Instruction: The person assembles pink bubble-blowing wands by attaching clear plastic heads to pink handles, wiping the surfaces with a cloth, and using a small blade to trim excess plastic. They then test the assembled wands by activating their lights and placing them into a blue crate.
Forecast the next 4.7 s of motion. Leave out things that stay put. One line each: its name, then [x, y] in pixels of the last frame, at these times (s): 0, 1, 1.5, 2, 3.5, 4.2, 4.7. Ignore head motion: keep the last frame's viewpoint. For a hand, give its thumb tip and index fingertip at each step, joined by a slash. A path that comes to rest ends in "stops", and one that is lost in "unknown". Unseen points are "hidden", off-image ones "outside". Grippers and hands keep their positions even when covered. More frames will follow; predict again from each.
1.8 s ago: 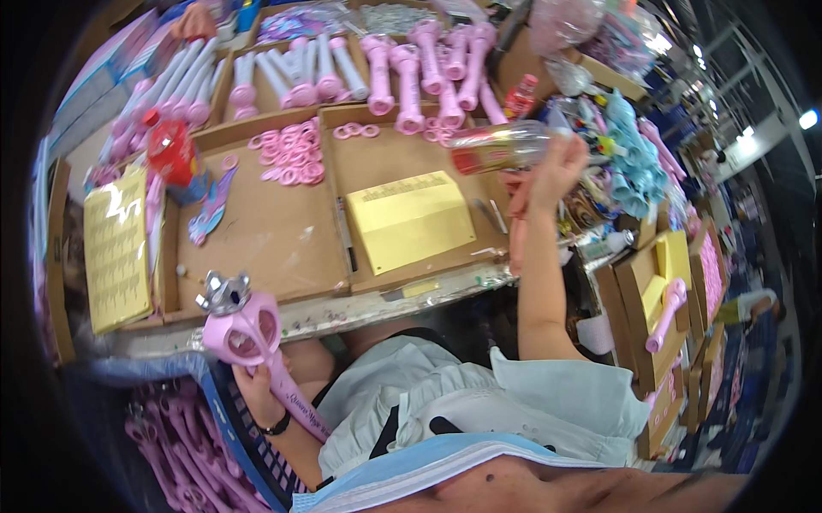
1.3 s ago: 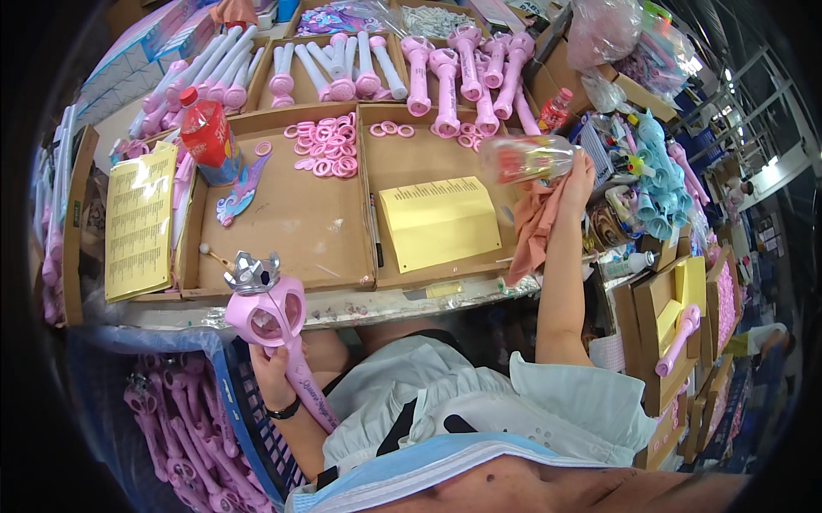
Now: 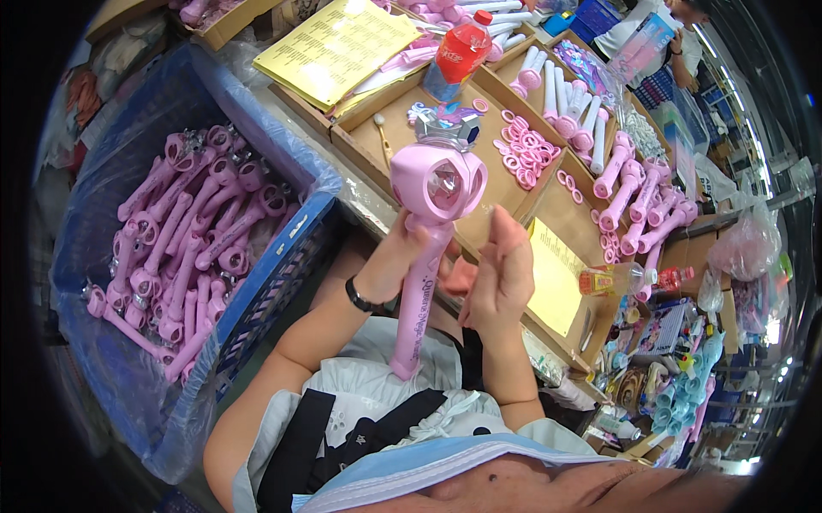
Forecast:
pink wand with silver crown: [429, 246] [434, 266] [443, 270] [439, 264] [446, 266] [436, 257] [440, 258]
orange cloth: [478, 256] [492, 273] [484, 217] [475, 236] [530, 259] [484, 233] [480, 222]
left hand: [424, 230]/[439, 208] [449, 296]/[467, 260] [458, 292]/[443, 227] [458, 293]/[444, 231] [397, 221]/[458, 192] [428, 223]/[461, 211] [430, 223]/[457, 215]
right hand: [487, 246]/[495, 210] [492, 266]/[495, 233] [479, 258]/[475, 235] [478, 267]/[475, 248] [551, 224]/[571, 184] [476, 263]/[480, 222] [468, 263]/[469, 238]

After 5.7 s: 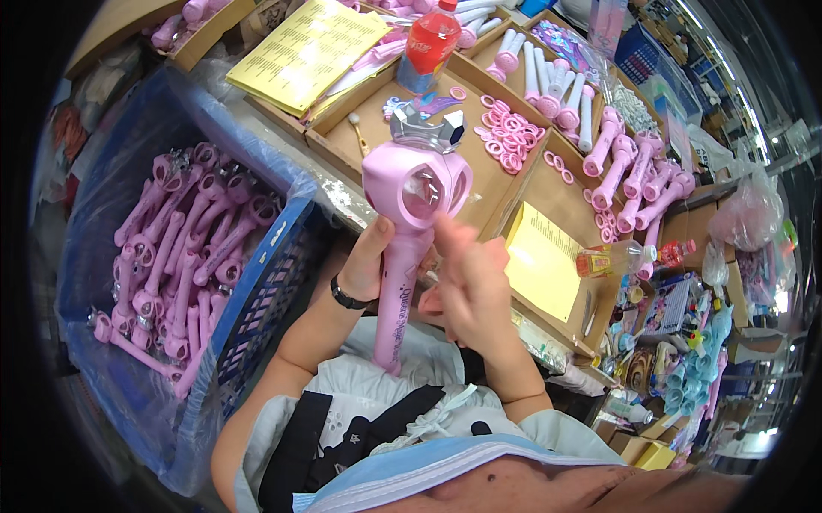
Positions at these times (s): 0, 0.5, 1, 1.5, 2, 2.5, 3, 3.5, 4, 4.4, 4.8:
pink wand with silver crown: [406, 250] [416, 254] [405, 246] [419, 244] [413, 260] [424, 263] [402, 256] [408, 258] stops
orange cloth: [455, 246] [480, 150] [476, 218] [506, 176] [491, 211] [514, 185] [526, 223] [517, 229] [505, 227] [510, 220] [496, 221]
left hand: [379, 218]/[429, 209] [399, 215]/[436, 209] [394, 212]/[423, 207] [397, 222]/[434, 210] [405, 227]/[423, 216] [415, 229]/[436, 227] [350, 210]/[443, 232] [353, 208]/[443, 220] [371, 211]/[449, 219] [373, 206]/[444, 216] [399, 214]/[432, 201]
right hand: [455, 259]/[463, 207] [444, 184]/[457, 149] [432, 211]/[453, 164] [444, 191]/[462, 149] [444, 216]/[485, 163] [466, 211]/[497, 164] [549, 200]/[586, 179] [491, 223]/[549, 191] [466, 229]/[541, 187] [472, 214]/[555, 185] [449, 222]/[537, 183]

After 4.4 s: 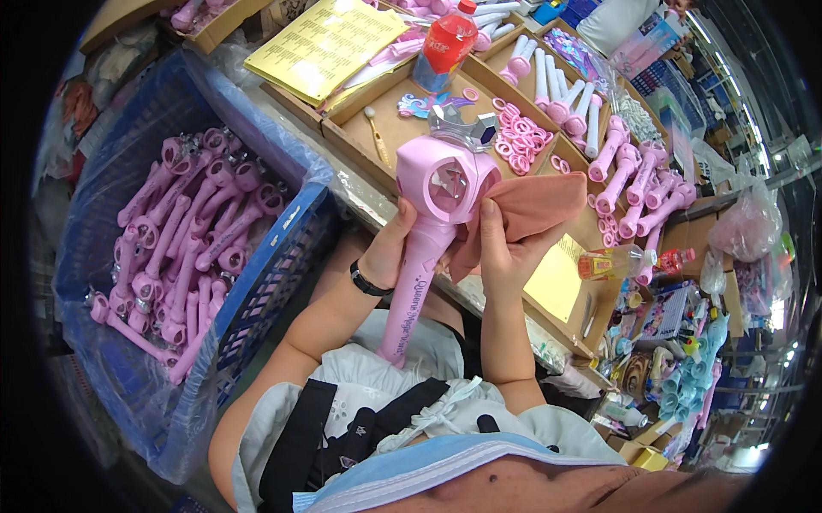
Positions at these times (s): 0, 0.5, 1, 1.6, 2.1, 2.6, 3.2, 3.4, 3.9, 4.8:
pink wand with silver crown: [426, 244] [426, 243] [438, 239] [428, 240] [418, 230] [414, 200] [387, 186] [380, 194] [362, 187] [393, 229]
orange cloth: [524, 212] [511, 212] [539, 187] [519, 195] [510, 223] [545, 154] [468, 159] stops
left hand: [391, 194]/[457, 208] [416, 203]/[446, 194] [464, 250]/[425, 175] [443, 219]/[444, 183] [443, 217]/[425, 171] [432, 230]/[388, 159] [349, 135]/[388, 132] [337, 146]/[396, 149] [318, 127]/[368, 135] [374, 242]/[407, 243]
right hand: [486, 207]/[565, 184] [464, 213]/[548, 181] [495, 201]/[552, 169] [504, 194]/[530, 169] [500, 215]/[549, 195] [531, 133]/[560, 116] [387, 317]/[403, 269] [396, 329]/[386, 293] [391, 329]/[404, 268] [448, 102]/[461, 106]

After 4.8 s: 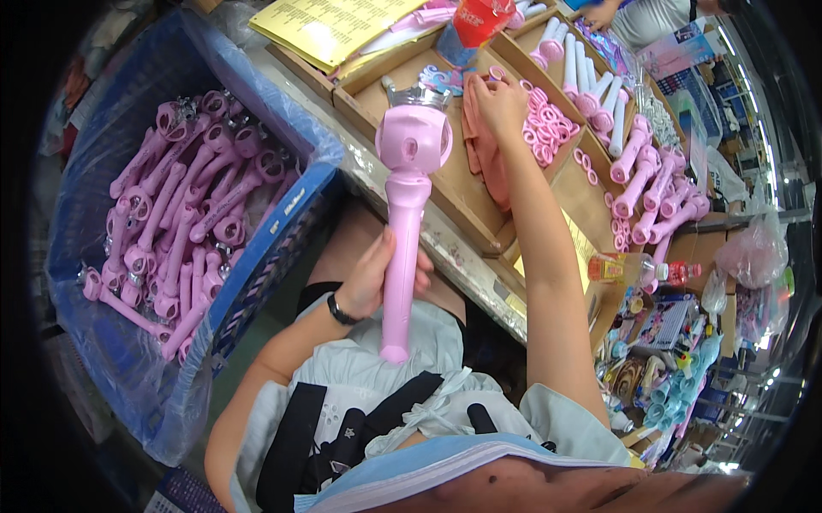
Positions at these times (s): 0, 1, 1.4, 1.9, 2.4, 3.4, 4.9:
pink wand with silver crown: [406, 215] [419, 185] [419, 190] [420, 191] [420, 193] [422, 190] [423, 174]
orange cloth: [485, 144] [521, 157] [517, 192] [465, 210] [454, 198] [452, 195] [454, 211]
left hand: [384, 229]/[419, 230] [388, 230]/[411, 241] [386, 231]/[419, 247] [374, 226]/[418, 250] [381, 226]/[418, 242] [380, 227]/[415, 249] [376, 232]/[402, 238]
right hand: [474, 79]/[487, 85] [583, 162]/[573, 141] [581, 203]/[571, 186] [427, 280]/[418, 260] [424, 268]/[425, 248] [429, 251]/[417, 232] [370, 232]/[344, 210]

